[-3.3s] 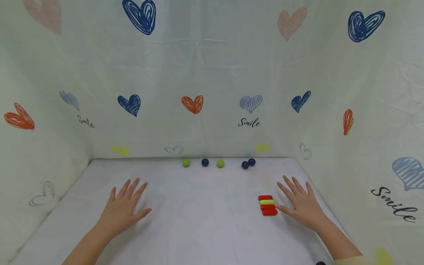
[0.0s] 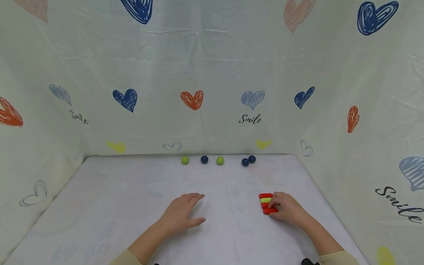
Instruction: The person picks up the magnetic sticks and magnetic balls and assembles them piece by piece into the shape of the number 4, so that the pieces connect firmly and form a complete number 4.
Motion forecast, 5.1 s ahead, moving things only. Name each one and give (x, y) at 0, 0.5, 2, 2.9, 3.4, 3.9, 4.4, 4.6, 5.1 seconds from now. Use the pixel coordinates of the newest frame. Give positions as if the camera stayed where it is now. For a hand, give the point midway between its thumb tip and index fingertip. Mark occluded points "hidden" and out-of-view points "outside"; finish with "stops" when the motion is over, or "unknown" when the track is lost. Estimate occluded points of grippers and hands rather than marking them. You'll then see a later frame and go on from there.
red magnetic stick: (270, 211) (266, 206) (223, 197) (200, 197) (196, 192) stops
left hand: (202, 210) (201, 209) (191, 185) (184, 171) (183, 164) (182, 159) stops
right hand: (268, 215) (263, 211) (219, 197) (195, 195) (192, 190) stops

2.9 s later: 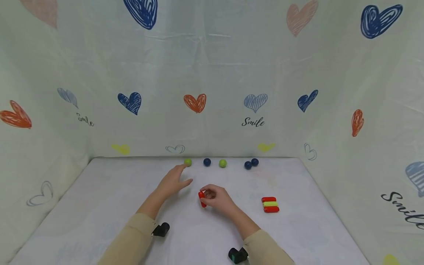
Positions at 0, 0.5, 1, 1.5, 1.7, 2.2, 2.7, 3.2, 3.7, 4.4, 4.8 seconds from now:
left hand: (187, 173) (186, 167) (185, 161) (184, 162) (183, 162) (183, 162) (185, 163) (184, 163) (184, 163) (184, 166) (187, 171)

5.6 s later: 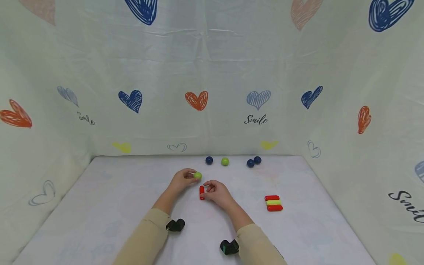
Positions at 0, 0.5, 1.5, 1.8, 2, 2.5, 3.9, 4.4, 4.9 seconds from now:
right hand: (200, 192) (200, 193) (198, 194) (198, 194) (198, 194) (198, 194) (212, 173) (211, 167) (208, 164)

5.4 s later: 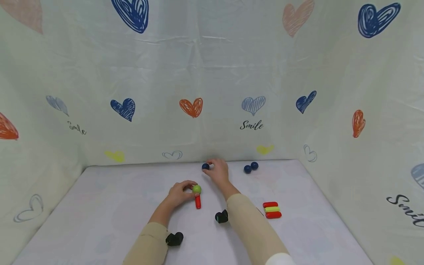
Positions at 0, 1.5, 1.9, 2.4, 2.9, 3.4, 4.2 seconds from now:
dark blue magnetic ball: (205, 167) (205, 167) (208, 167) (209, 170) (211, 174) (211, 179) (208, 190)
right hand: (202, 167) (201, 168) (204, 168) (205, 170) (207, 175) (208, 179) (204, 191)

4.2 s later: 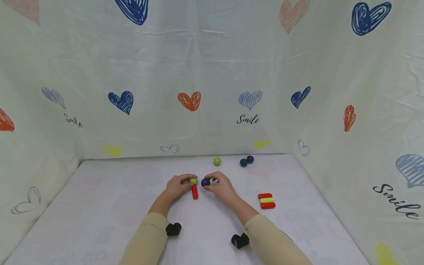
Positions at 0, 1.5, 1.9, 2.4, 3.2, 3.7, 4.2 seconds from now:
dark blue magnetic ball: (205, 183) (201, 201) (200, 202) stops
right hand: (201, 184) (197, 204) (196, 206) (194, 205) stops

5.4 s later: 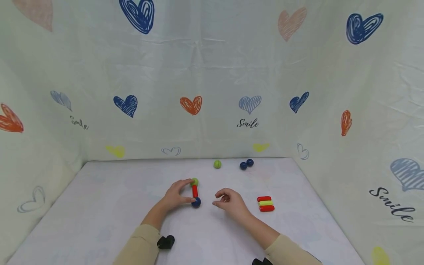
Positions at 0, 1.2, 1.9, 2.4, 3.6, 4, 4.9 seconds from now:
red magnetic stick: (267, 208) (267, 208) (267, 208) (267, 208) (266, 208) (266, 208) (250, 204)
right hand: (212, 202) (254, 195) (261, 199) (264, 205) (265, 212) (264, 212) (247, 209)

